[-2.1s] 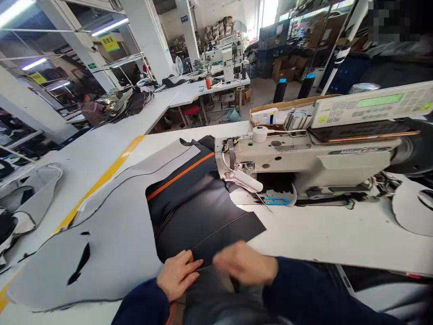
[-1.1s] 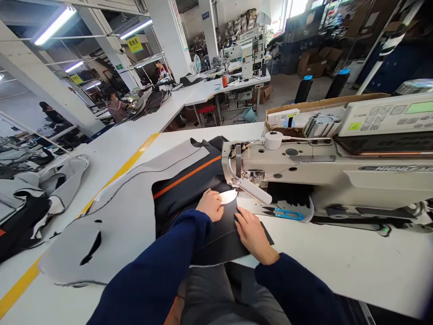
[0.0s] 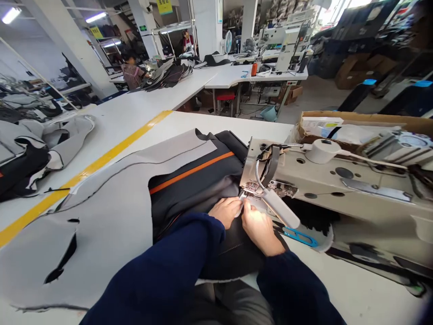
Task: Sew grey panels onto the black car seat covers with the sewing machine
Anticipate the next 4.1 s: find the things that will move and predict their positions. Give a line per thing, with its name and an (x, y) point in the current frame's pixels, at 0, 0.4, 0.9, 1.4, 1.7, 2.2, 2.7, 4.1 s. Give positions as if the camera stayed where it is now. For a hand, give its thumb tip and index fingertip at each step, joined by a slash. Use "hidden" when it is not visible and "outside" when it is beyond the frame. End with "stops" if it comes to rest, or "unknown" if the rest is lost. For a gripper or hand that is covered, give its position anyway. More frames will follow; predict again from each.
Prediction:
black and grey car seat cover with orange stripe: (149, 209) (148, 210) (151, 214) (150, 212) (149, 210) (149, 213) (149, 202) (161, 184)
left hand: (234, 214)/(242, 206) (236, 204)/(242, 201) (238, 204)/(243, 200) (242, 203)/(243, 199) (243, 206)/(244, 202) (239, 211)/(243, 205) (237, 209)/(243, 202) (242, 210)/(242, 208)
right hand: (248, 213)/(246, 201) (247, 213)/(244, 201) (248, 210)/(245, 203) (248, 209)/(248, 205) (248, 217)/(245, 206) (245, 215)/(246, 218) (246, 217)/(244, 216) (216, 236)/(213, 221)

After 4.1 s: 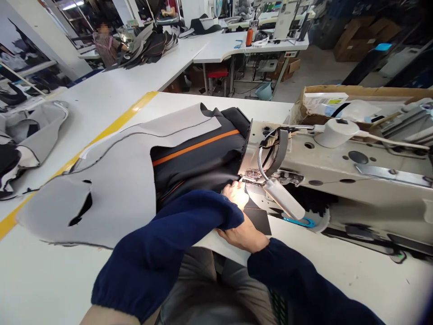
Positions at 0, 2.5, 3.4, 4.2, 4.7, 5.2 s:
black and grey car seat cover with orange stripe: (154, 176) (162, 157) stops
left hand: (242, 197)/(241, 195) (242, 193)/(240, 194) (241, 193)/(241, 193) (239, 189)/(239, 189) (240, 190)/(241, 190) (225, 195)/(227, 183)
right hand: (217, 225)/(213, 210) (225, 218)/(216, 213) (231, 217)/(226, 206) (219, 207)/(216, 198) unknown

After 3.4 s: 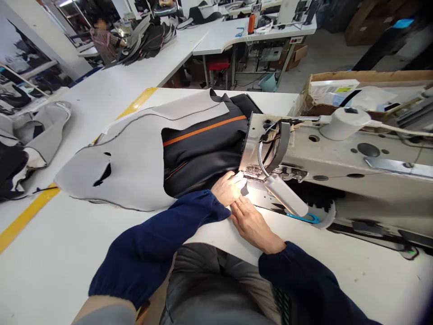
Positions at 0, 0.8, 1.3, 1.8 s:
left hand: (243, 190)/(243, 189) (241, 185)/(241, 185) (242, 187)/(243, 186) (226, 192)/(228, 180)
right hand: (233, 214)/(228, 202) (221, 204)/(218, 194) unknown

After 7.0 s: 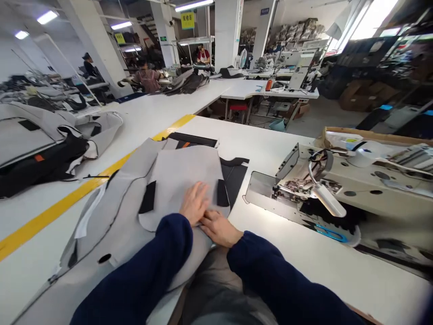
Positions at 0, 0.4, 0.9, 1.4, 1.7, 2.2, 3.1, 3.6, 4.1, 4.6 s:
metal slide plate: (288, 211) (288, 211) (300, 216) (298, 217) (311, 226) hidden hidden hidden hidden (319, 227)
left hand: (208, 205)/(211, 193) (218, 214)/(222, 205) (292, 220)/(293, 211) (290, 217)/(292, 207) (301, 222)/(301, 210) (272, 217)/(273, 208) (274, 216)/(274, 208) (281, 213)/(283, 206) (279, 210)/(282, 207) (278, 233)/(287, 225)
right hand: (204, 229)/(201, 223) (298, 211)/(297, 207) (302, 216)/(298, 212) unknown

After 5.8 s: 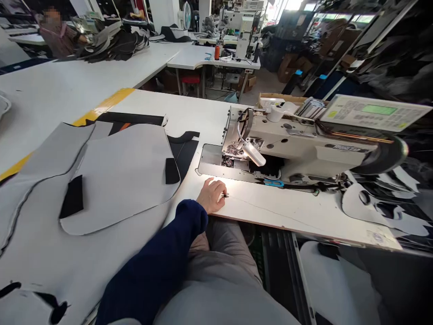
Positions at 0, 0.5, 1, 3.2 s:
small metal bobbin: (225, 195) (218, 199) (237, 205) hidden
left hand: (221, 197)/(225, 194) (214, 202)/(219, 199) (229, 206)/(235, 203) (330, 218)/(342, 216)

